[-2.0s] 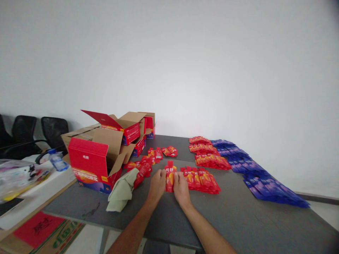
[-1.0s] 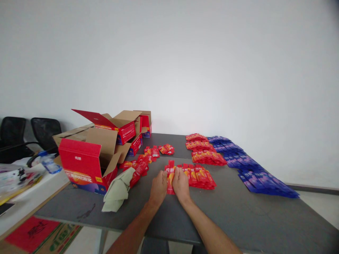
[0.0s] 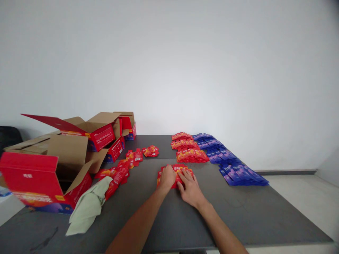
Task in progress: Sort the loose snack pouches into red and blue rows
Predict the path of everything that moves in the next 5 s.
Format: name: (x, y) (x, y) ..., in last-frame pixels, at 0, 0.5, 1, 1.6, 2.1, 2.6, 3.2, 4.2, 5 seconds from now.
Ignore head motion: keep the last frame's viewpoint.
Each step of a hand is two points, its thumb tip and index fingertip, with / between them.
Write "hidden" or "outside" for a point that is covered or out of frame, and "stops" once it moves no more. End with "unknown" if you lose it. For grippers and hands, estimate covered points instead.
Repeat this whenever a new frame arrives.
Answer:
red snack pouch: hidden hidden hidden hidden (135, 171) (140, 183) (151, 178) (164, 174) hidden
left hand: (172, 171)/(174, 172) (173, 175)/(175, 172) (156, 177)/(157, 169) (125, 179)/(123, 171) (129, 174)/(132, 175) (137, 172)/(138, 178) (150, 178)/(149, 173) (168, 175)/(169, 171) unknown
right hand: (181, 182)/(178, 173) (179, 185)/(178, 174) (164, 178)/(163, 169) (143, 182)/(139, 177) (145, 179)/(142, 174) (148, 172)/(147, 178) (159, 172)/(157, 177) (179, 187)/(181, 173) (181, 187)/(180, 174)

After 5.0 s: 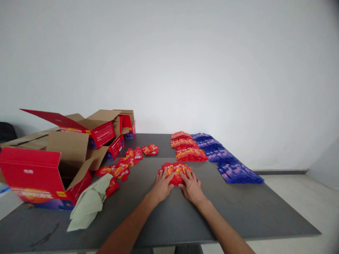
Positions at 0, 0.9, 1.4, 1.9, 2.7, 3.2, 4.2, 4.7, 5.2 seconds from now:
row of overlapping red pouches: (176, 174) (199, 171) stops
right hand: (182, 184)/(180, 172) (204, 181)/(202, 169) (207, 181)/(205, 168) (206, 183)/(205, 166) (167, 174)/(166, 161) (151, 162)/(151, 153) (147, 162)/(148, 157) (146, 182)/(146, 172) (149, 189)/(145, 179)

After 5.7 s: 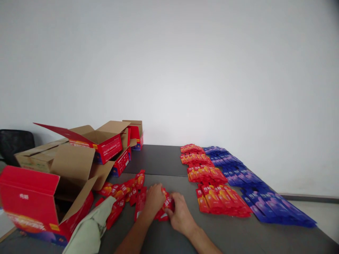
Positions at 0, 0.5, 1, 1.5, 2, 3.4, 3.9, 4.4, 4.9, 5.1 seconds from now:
red snack pouch: (166, 200) (167, 194) (171, 186) (175, 195) (171, 204) (175, 181) stops
red snack pouch: (162, 213) (165, 211) (165, 211) (165, 211) hidden (165, 209) (159, 209) (161, 204) (168, 198) (163, 195)
right hand: (170, 211)/(168, 199) (178, 204)/(176, 188) (179, 190)/(182, 186) (181, 189)/(181, 194) (176, 191)/(174, 198) (179, 189)/(179, 182) (178, 191)/(177, 187) (165, 200)/(165, 200) (171, 192)/(166, 192) (167, 196)/(164, 188)

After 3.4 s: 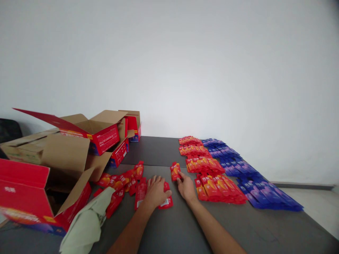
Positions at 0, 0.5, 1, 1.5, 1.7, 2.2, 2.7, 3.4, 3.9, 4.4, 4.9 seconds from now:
red snack pouch: (166, 198) (159, 199) (162, 194) (171, 189) (165, 186) (165, 189) (167, 181) (170, 169) stops
red snack pouch: hidden hidden hidden hidden hidden (155, 204) (155, 204) (155, 204) (155, 204) (153, 200) (156, 193)
left hand: (169, 192)/(165, 179) (161, 190)/(160, 176) (158, 178)/(161, 171) (172, 180)/(172, 175) (164, 174)/(165, 172) (162, 172)/(162, 177) (168, 185)/(167, 178) (168, 173)/(170, 171) (165, 174)/(167, 174) (153, 188)/(153, 179) (159, 179)/(158, 171)
right hand: (179, 179)/(179, 172) (178, 181)/(177, 177) (165, 190)/(165, 190) (172, 183)/(167, 183) (168, 186)/(165, 178) (169, 184)/(171, 193) (172, 181)/(170, 187) (177, 186)/(175, 174) (174, 185)/(173, 176) (167, 191)/(165, 192) (163, 191)/(162, 188)

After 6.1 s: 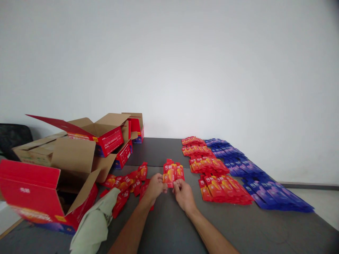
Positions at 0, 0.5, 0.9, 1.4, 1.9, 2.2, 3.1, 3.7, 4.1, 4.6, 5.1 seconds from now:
red snack pouch: (168, 175) (164, 170) (166, 169) (167, 169) (169, 170) stops
red snack pouch: (144, 190) (144, 190) (144, 190) (144, 190) (142, 198) (140, 202) (164, 192) (168, 197) (165, 191) (167, 186) (169, 178)
left hand: (168, 186)/(166, 180) (162, 177)/(160, 171) (163, 176)/(165, 174) (168, 179)/(169, 175) (159, 186)/(160, 177) (157, 188)/(158, 181) (164, 176)/(165, 168) (168, 175)/(168, 176) (164, 172)/(165, 171) (164, 173)/(163, 175) (169, 188)/(168, 181)
right hand: (175, 181)/(174, 189) (175, 184)/(174, 175) (175, 185)/(174, 175) (176, 184)/(175, 176) (174, 184)/(172, 177) (173, 187)/(168, 182) (169, 185)/(169, 192) (170, 185)/(169, 192) (168, 189)/(170, 196) (171, 185)/(173, 192) (173, 182)/(172, 187)

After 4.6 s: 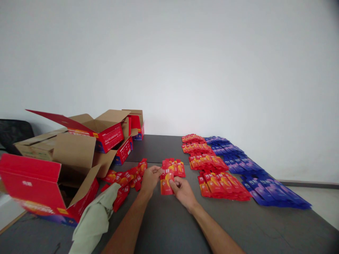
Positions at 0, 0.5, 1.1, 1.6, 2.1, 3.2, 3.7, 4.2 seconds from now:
red snack pouch: (167, 181) (168, 174) (160, 167) (161, 166) stops
red snack pouch: (142, 167) (142, 167) (142, 167) (142, 167) (142, 167) (152, 171) (170, 178) (170, 186)
left hand: (164, 169)/(163, 171) (169, 183)/(168, 177) (156, 172)/(158, 167) (162, 175)/(165, 169) (163, 173)/(165, 168) (146, 172)/(148, 169) (166, 177)/(167, 174) (170, 176)/(171, 177)
right hand: (171, 180)/(172, 187) (173, 178)/(171, 183) (175, 181)/(173, 172) (175, 181)/(173, 172) (175, 181)/(174, 172) (173, 181)/(171, 176) (177, 175)/(175, 176) (175, 176)/(174, 181)

